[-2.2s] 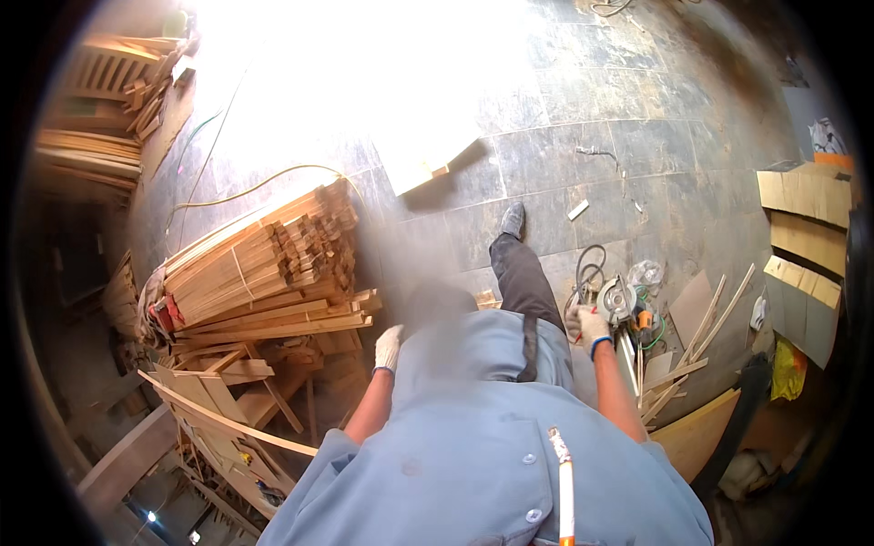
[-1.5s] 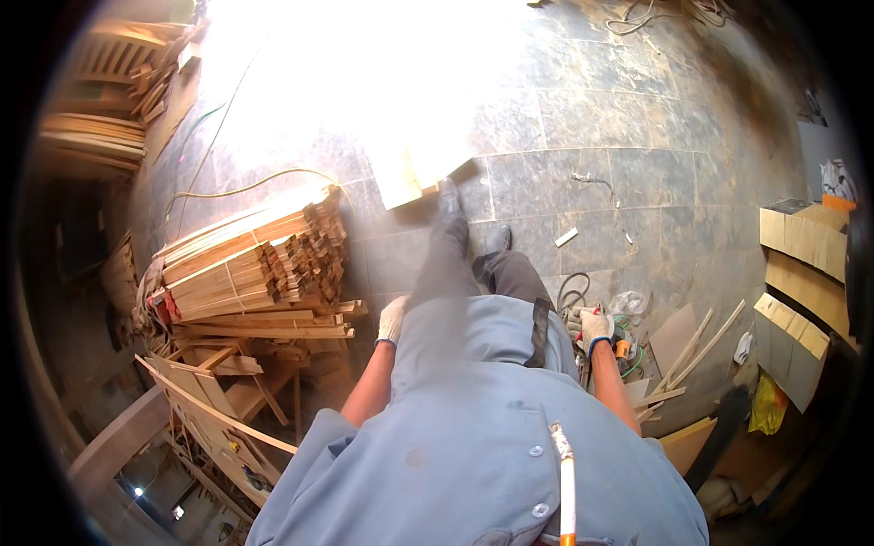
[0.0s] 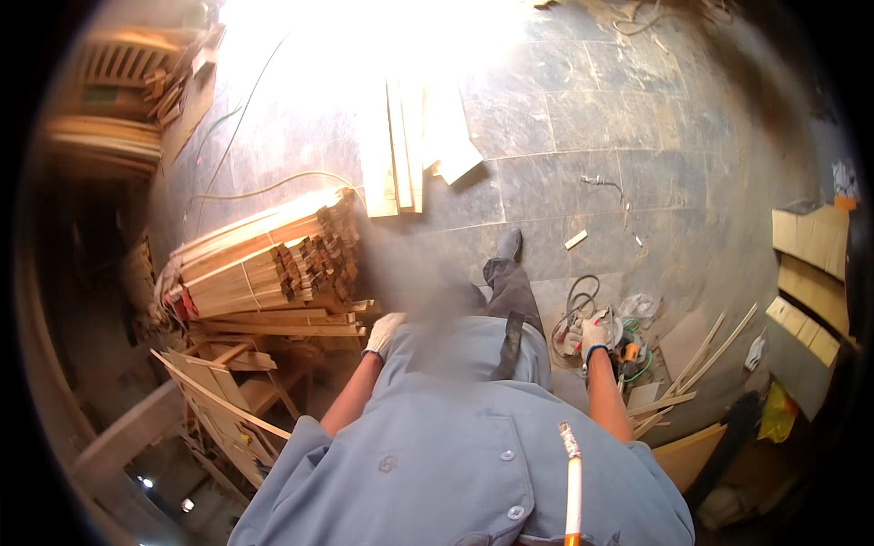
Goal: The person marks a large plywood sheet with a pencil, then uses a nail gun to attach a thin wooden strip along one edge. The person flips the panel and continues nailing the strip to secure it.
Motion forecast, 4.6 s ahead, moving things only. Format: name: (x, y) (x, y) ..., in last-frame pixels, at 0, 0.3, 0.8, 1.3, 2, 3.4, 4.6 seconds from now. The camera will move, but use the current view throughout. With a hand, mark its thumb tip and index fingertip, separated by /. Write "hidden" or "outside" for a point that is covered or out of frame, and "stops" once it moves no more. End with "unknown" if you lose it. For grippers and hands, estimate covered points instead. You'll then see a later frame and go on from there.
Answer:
red pencil: (599, 319) (591, 283) (505, 200) (468, 229) hidden (385, 504) (365, 531)
left hand: (404, 322)/(406, 319) (428, 307)/(448, 293) (248, 503)/(220, 505) (296, 544)/(267, 543) (328, 536)/(316, 531) (452, 518)/(453, 514) (425, 543)/(428, 539)
right hand: (579, 319)/(579, 322) (574, 292)/(571, 294) (505, 218)/(510, 217) (466, 237)/(465, 233) (395, 319)/(396, 314) (391, 508)/(394, 504) (365, 534)/(366, 529)

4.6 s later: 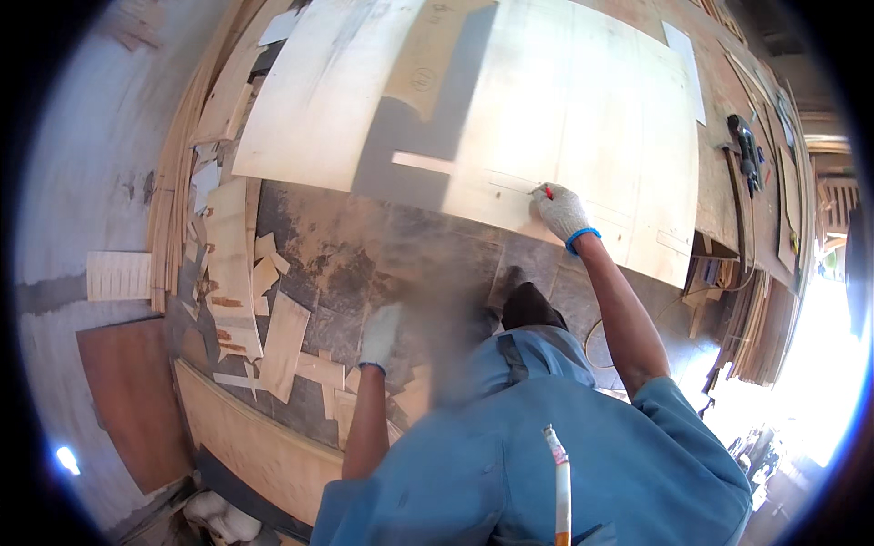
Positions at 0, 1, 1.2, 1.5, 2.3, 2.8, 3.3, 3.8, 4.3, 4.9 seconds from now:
red pencil: (546, 191) (434, 166) (423, 164) (418, 173) (434, 165) (458, 105) (357, 147) (393, 60) (422, 4) outside
left hand: (397, 311)/(398, 308) (379, 143)/(384, 126) (384, 146)/(389, 127) (387, 145)/(391, 127) (387, 143)/(390, 125) (415, 140)/(409, 118) (439, 143)/(425, 115) (431, 154)/(424, 137) (427, 152)/(418, 131) (426, 155)/(419, 131)
right hand: (541, 189)/(539, 191) (431, 158)/(422, 167) (419, 156)/(410, 162) (407, 161)/(404, 168) (427, 157)/(422, 162) (451, 97)/(447, 108) (344, 164)/(360, 171) (345, 150)/(362, 151) outside/(418, 3) outside

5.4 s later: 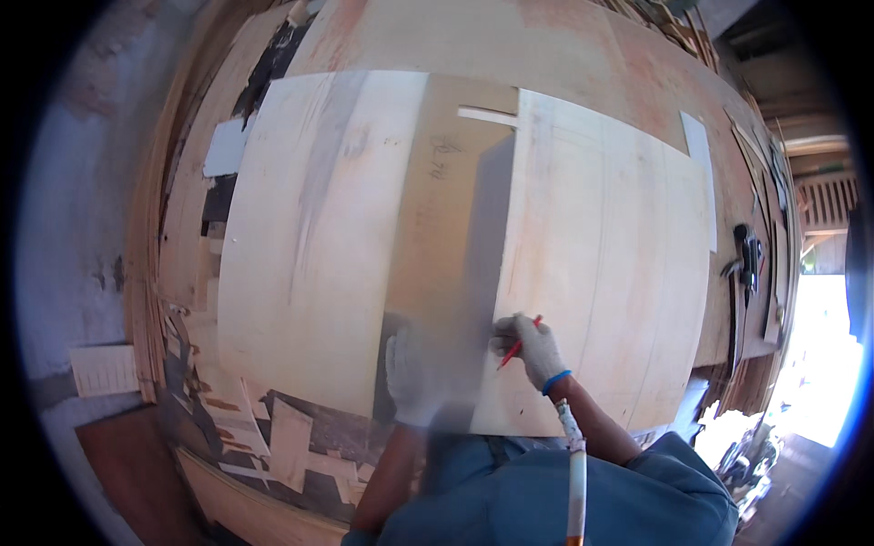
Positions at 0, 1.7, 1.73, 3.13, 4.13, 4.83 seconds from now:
tan and grey template board: (448, 246) (587, 323) (596, 324) (792, 276) stops
large plywood sheet: (457, 253) (457, 253) (457, 253) (556, 268) (510, 294) (478, 274)
pneumatic nail gun: (747, 255) (747, 255) (747, 255) (747, 255) (748, 240) (679, 440)
left hand: (439, 359)/(429, 333) (546, 413)/(550, 402) (560, 413)/(563, 403) (613, 380)/(611, 379) (513, 424)/(499, 416) (361, 390)/(367, 377)
right hand: (520, 315)/(504, 325) (589, 419)/(585, 413) (594, 420)/(591, 414) (758, 284)/(759, 274) (750, 234)/(744, 238) (698, 439)/(690, 433)

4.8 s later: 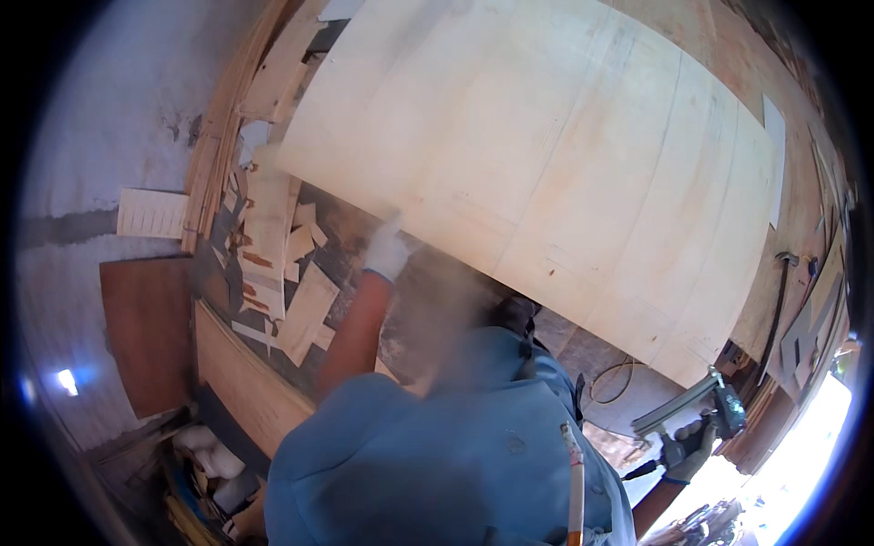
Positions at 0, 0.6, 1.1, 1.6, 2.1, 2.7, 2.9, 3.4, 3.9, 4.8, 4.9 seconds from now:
large plywood sheet: (546, 164) (539, 136) (498, 149) (501, 121) (488, 129) (472, 118) (482, 117) (535, 151) (543, 162) (595, 172) (596, 177)
pneumatic nail gun: (694, 416) (528, 383) (435, 320) (418, 290) (401, 277) (372, 262) (379, 266) (442, 338) (511, 369) (513, 334) (518, 338)
left hand: (398, 211)/(409, 207) (390, 199)/(406, 199) (360, 183)/(374, 190) (308, 141)/(324, 166) (318, 152)/(331, 175) (314, 146)/(335, 157) (333, 149)/(351, 164) (391, 200)/(408, 217) (492, 232)/(497, 240) (501, 229)/(506, 238) (488, 221)/(495, 240)
right hand: (713, 425)/(707, 416) (553, 385)/(542, 380) (459, 333)/(451, 315) (454, 305)/(437, 283) (437, 290)/(418, 269) (408, 274)/(385, 253) (413, 279)/(389, 257) (458, 356)/(455, 336) (531, 387)/(519, 370) (525, 332)/(512, 315) (537, 345)/(527, 327)

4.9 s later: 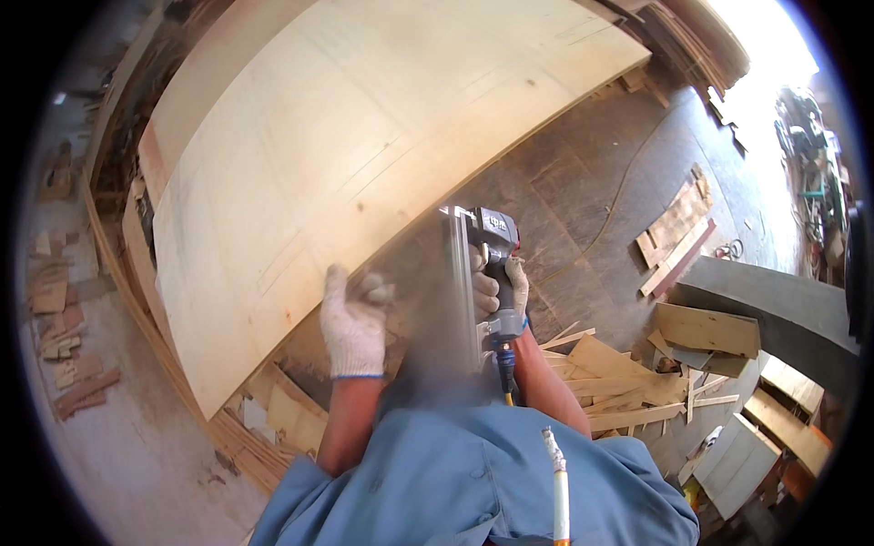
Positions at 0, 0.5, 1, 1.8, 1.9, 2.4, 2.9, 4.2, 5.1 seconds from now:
large plywood sheet: (348, 150) (372, 121) (393, 101) (396, 114) (387, 115) (340, 148) (330, 147) (366, 183) (383, 260)
pneumatic nail gun: (483, 280) (550, 216) (576, 195) (634, 156) (642, 162) (664, 113) (607, 67) (611, 197) (622, 122)
left hand: (329, 269)/(354, 269) (312, 274)/(340, 277) (314, 274)/(330, 278) (346, 274)/(362, 274) (365, 274)/(379, 274) (419, 273)/(420, 273) (426, 239)/(429, 239) (557, 270)/(545, 256) (497, 423)/(494, 407)
right hand: (502, 262)/(482, 266) (572, 204)/(554, 209) (596, 186)/(573, 187) (656, 155)/(632, 154) (666, 163)/(644, 163) (659, 111)/(662, 113) (598, 73)/(600, 76) (599, 211)/(601, 210) (608, 126)/(606, 119)

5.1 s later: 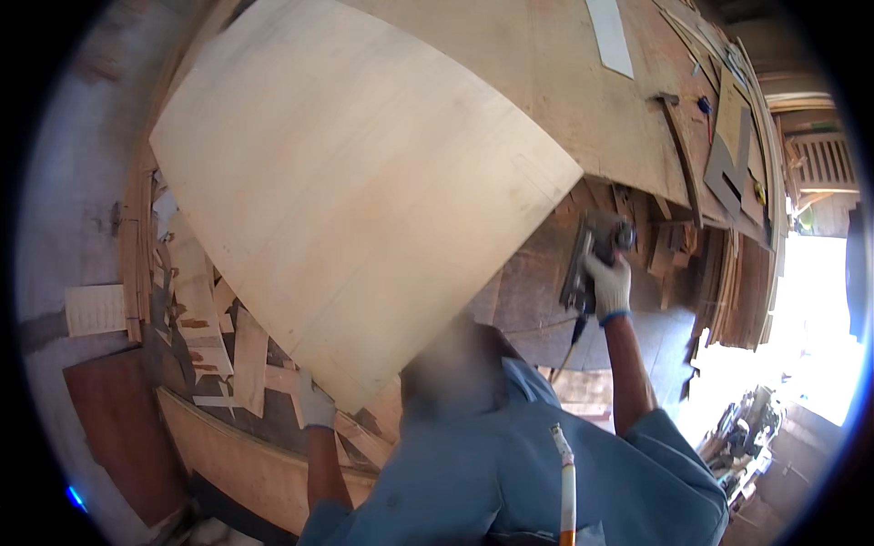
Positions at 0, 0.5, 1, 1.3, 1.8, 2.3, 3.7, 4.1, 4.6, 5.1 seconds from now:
large plywood sheet: (348, 184) (359, 197) (337, 167) (325, 170) (326, 150) (335, 141) (347, 165) (350, 158) (320, 158) (315, 140)
pneumatic nail gun: (597, 259) (615, 129) (619, 133) (619, 133) (619, 133) (619, 133) (624, 130) (628, 147) (460, 259) (437, 255)
left hand: (305, 371)/(315, 359) (301, 367)/(314, 356) (313, 363)/(323, 354) (290, 368)/(302, 360) (213, 310)/(226, 306) (211, 229)/(218, 225) (305, 309)/(315, 303) (323, 300)/(332, 293) (291, 299)/(310, 291) (246, 313)/(267, 307)
right hand: (587, 255)/(591, 250) (604, 131)/(616, 122) (548, 164)/(565, 152) (550, 210)/(558, 211) (493, 292)/(489, 299) (404, 293)/(402, 291) (624, 147)/(635, 140) (625, 143)/(626, 155) (509, 257)/(473, 247) (466, 246)/(443, 242)

